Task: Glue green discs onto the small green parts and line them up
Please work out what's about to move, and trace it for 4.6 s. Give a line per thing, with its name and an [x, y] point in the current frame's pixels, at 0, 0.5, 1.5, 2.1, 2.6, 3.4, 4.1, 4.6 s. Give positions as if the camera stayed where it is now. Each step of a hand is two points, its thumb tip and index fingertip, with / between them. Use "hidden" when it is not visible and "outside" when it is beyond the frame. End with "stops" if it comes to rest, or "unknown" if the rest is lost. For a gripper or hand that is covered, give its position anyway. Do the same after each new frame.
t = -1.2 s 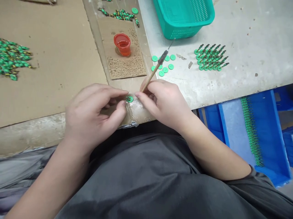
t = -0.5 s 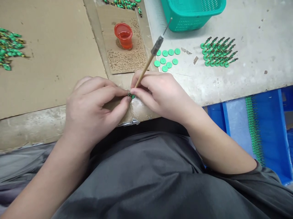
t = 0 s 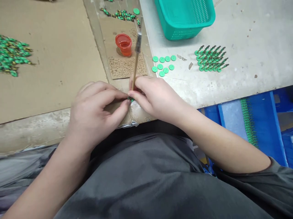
wooden glue applicator with needle tip: [136, 61] [157, 79] [168, 74] [182, 91] [177, 94] [229, 112] [242, 111] [256, 115]
green disc: [132, 100] [133, 100] [132, 99] [138, 108] [146, 107] [223, 70] [217, 74] [217, 74]
small green and dark figure part: [130, 98] [132, 98] [131, 97] [134, 98] [143, 91] [227, 64] [220, 69] [220, 69]
left hand: [128, 100]/[127, 99] [127, 100]/[132, 96] [127, 99]/[131, 97] [142, 91]/[136, 96] unknown
right hand: [126, 92]/[130, 98] [133, 97]/[132, 102] [140, 88]/[143, 95] [158, 97]/[156, 103] [157, 98]/[154, 104] [217, 110]/[211, 115] [231, 113]/[222, 113] [249, 126]/[236, 123]

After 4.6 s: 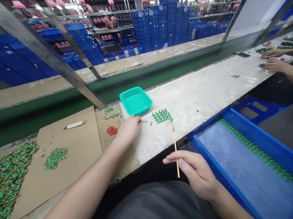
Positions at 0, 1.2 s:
wooden glue applicator with needle tip: [176, 151] [137, 141]
left hand: [144, 125]/[140, 121] [103, 162]/[110, 157]
right hand: [176, 160]/[164, 161] [128, 141]/[129, 143]

